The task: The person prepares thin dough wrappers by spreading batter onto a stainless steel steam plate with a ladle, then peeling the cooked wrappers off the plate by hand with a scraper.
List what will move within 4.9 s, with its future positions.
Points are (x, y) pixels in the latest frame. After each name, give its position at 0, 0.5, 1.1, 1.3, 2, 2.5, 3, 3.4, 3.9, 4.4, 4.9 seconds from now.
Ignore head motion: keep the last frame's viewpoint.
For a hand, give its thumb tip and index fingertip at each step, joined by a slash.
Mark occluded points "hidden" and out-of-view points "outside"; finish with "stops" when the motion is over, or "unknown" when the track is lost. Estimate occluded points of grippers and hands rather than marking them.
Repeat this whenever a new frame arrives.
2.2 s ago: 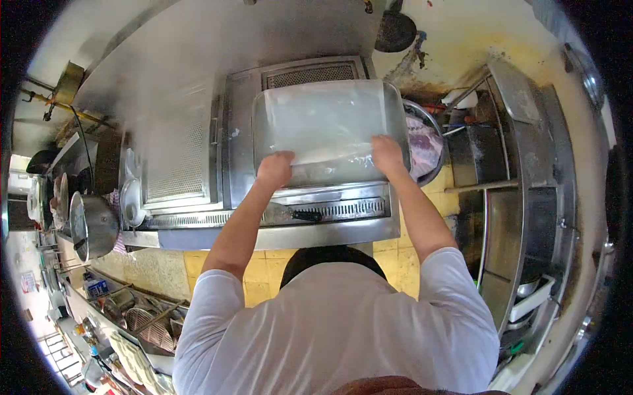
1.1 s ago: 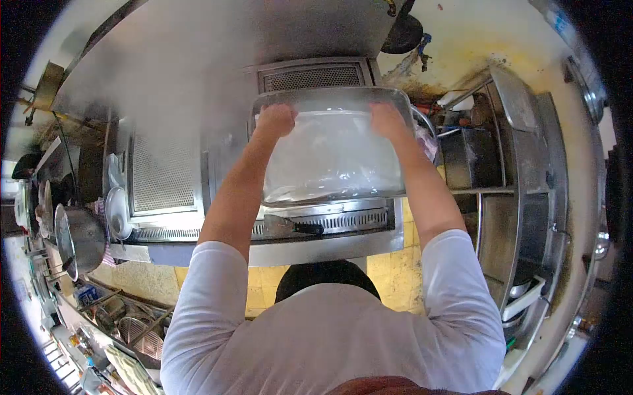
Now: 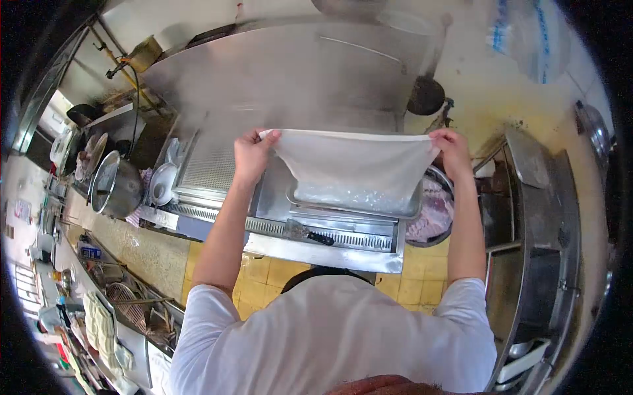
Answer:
wet white steaming cloth: (353, 166) (284, 155) (90, 184) (81, 193) (65, 192) (146, 178) (206, 187) (215, 170) (221, 162) (213, 158) (213, 156)
left hand: (277, 130)/(275, 133) (182, 102)/(189, 99) (77, 131)/(81, 126) (71, 141)/(75, 138) (67, 147)/(68, 143) (120, 158)/(122, 158) (179, 160)/(178, 161) (192, 135)/(191, 135) (198, 122)/(198, 121) (189, 124)/(190, 120) (194, 130)/(200, 121)
right hand: (434, 141)/(430, 136) (443, 90)/(439, 78) (195, 40)/(207, 39) (147, 78)/(159, 72) (100, 130)/(110, 122) (184, 161)/(187, 160) (249, 168)/(251, 169) (264, 139)/(267, 138) (271, 125)/(276, 123) (220, 129)/(234, 123) (191, 131)/(193, 130)

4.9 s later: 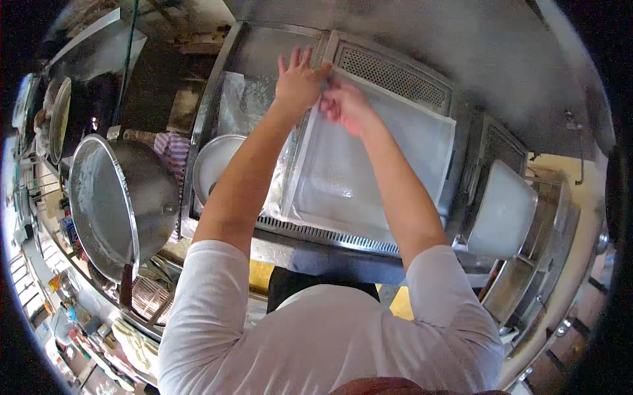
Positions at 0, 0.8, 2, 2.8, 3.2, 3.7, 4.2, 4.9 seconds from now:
wet white steaming cloth: (374, 158) (376, 161) (362, 150) (369, 170) stops
left hand: (316, 80)/(330, 62) (311, 218)/(315, 210) (302, 291)/(298, 283) (231, 303)/(227, 293) (235, 313)/(231, 306) (287, 311)/(285, 300) (304, 312)/(305, 305) (127, 314)/(115, 304)
right hand: (326, 91)/(321, 83) (380, 230)/(377, 224) (443, 121)/(452, 102) (352, 200)/(353, 193) (325, 206)/(327, 208) (471, 225)/(472, 216) (453, 231)/(458, 223) (132, 305)/(118, 305)

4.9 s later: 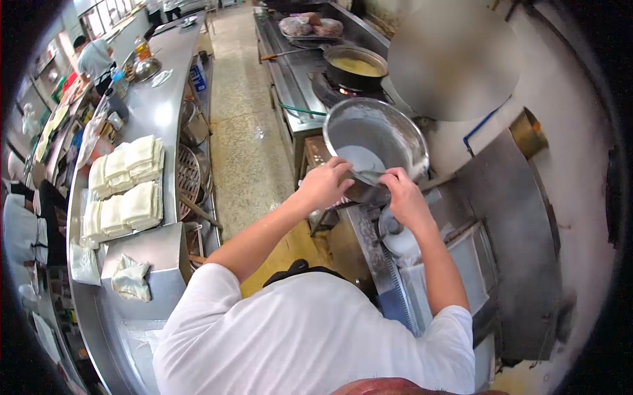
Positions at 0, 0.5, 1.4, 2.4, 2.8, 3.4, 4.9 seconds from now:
long ladle with wooden handle: (374, 177) (389, 166) (391, 174) (388, 163) (382, 175) (400, 171) (366, 119)
small steel dipper cup: (392, 226) (392, 226) (392, 226) (392, 226) (392, 226) (392, 226) (441, 192)
left hand: (351, 181)/(350, 166) (355, 175)/(351, 168) (355, 176)/(353, 170) (357, 176)/(353, 169) (356, 175)/(353, 169) (366, 176)/(362, 166) (373, 115)/(375, 109)
right hand: (391, 192)/(382, 176) (412, 181)/(417, 179) (428, 186)/(431, 187) (409, 190)/(410, 190) (409, 190)/(418, 196) (421, 220)/(419, 214) (431, 204)/(428, 202)

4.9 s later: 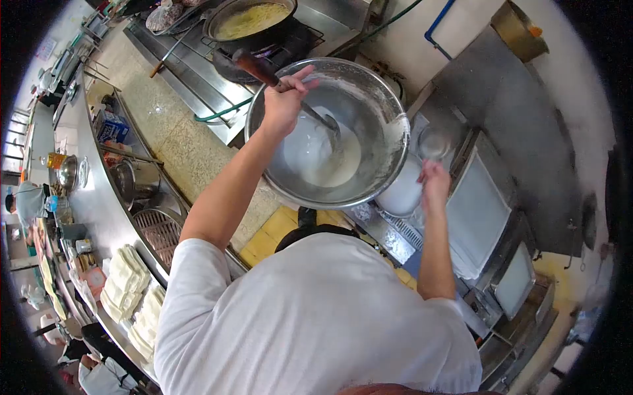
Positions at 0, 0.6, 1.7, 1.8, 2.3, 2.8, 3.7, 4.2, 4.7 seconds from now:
long ladle with wooden handle: (297, 102) (258, 119) (259, 117) (257, 114) (262, 126) (289, 106) stops
small steel dipper cup: (433, 144) (324, 122) (309, 170) (312, 167) (355, 148) (490, 198) (489, 226) (482, 234) (501, 217)
left hand: (303, 94)/(302, 90) (262, 124)/(258, 122) (262, 116)/(260, 114) (259, 113)/(257, 111) (265, 117)/(248, 99) (251, 140)/(229, 132) (425, 227)/(429, 213) (409, 219)/(414, 208) (417, 222)/(423, 210)
right hand: (426, 164)/(421, 162) (341, 128)/(340, 127) (334, 177)/(334, 181) (338, 175)/(338, 179) (389, 171)/(386, 176) (497, 222)/(491, 222) (484, 236)/(483, 239) (476, 245)/(473, 247) (492, 234)/(494, 227)

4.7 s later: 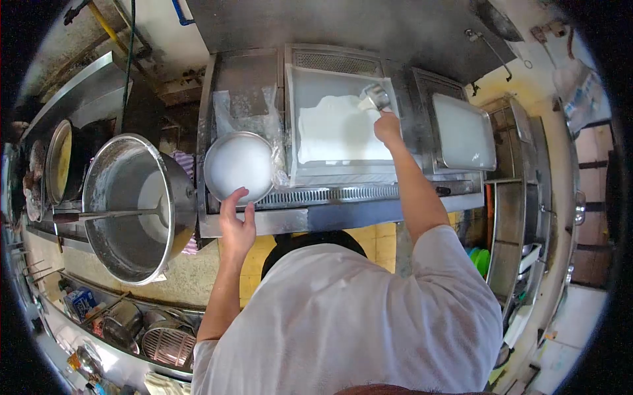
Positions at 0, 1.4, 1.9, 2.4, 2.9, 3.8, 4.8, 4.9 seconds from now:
small steel dipper cup: (374, 98) (393, 117) (354, 124) (243, 188) (246, 179) stops
steel steamer lid with rag-wrapped handle: hidden hidden outside outside outside outside (373, 214) (378, 180)
left hand: (249, 205)/(243, 191) (277, 135)/(260, 130) (253, 214)/(252, 212) (246, 328)/(235, 329) outside outside (383, 217)/(371, 226) (388, 171)/(374, 172)
right hand: (380, 121)/(378, 112) (406, 151)/(401, 130) (375, 153)/(364, 142) (263, 200)/(257, 200) (250, 231)/(248, 230) (303, 274)/(295, 267) (446, 219)/(443, 212) (449, 223)/(447, 217)

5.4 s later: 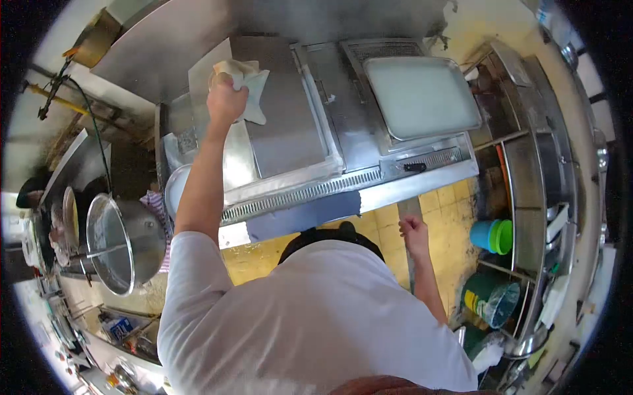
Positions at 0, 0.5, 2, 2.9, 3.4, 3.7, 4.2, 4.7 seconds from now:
left hand: (243, 88)/(228, 79) (254, 89)/(242, 82) (256, 221)/(236, 214) (280, 244)/(290, 224) (304, 377)/(297, 353) (338, 376)/(335, 382) (362, 370)/(363, 378) (362, 368)/(363, 372)
right hand: (403, 222)/(402, 217) (394, 217)/(393, 213) (310, 92)/(309, 86) (323, 267)/(298, 262) (310, 326)/(283, 316) (317, 346)/(290, 340) (339, 368)/(319, 373) (330, 368)/(312, 370)

